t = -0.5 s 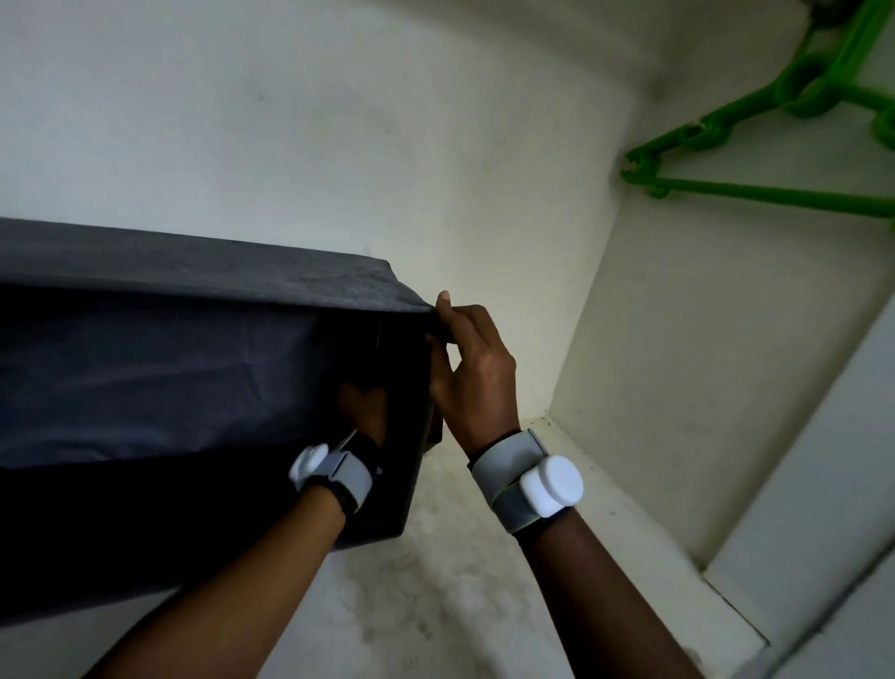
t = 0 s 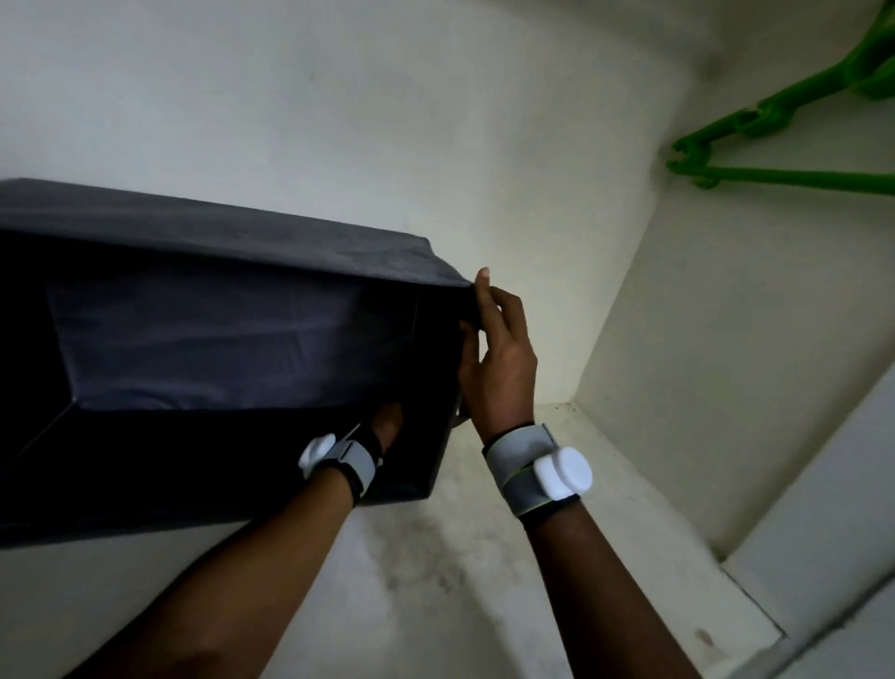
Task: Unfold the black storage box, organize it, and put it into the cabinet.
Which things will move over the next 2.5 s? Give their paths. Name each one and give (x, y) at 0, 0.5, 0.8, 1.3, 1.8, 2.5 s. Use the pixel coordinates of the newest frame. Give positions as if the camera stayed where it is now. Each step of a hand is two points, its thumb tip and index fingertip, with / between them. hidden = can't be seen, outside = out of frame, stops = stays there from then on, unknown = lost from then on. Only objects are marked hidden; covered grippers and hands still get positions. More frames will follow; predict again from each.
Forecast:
black fabric storage box: (224, 357) (229, 362) (256, 381) (320, 633) (322, 619) outside
right hand: (471, 324)/(485, 265) (424, 476)/(435, 466) (469, 496)/(468, 489) (588, 473)/(565, 478) (615, 451)/(599, 457) (315, 511)/(315, 550)

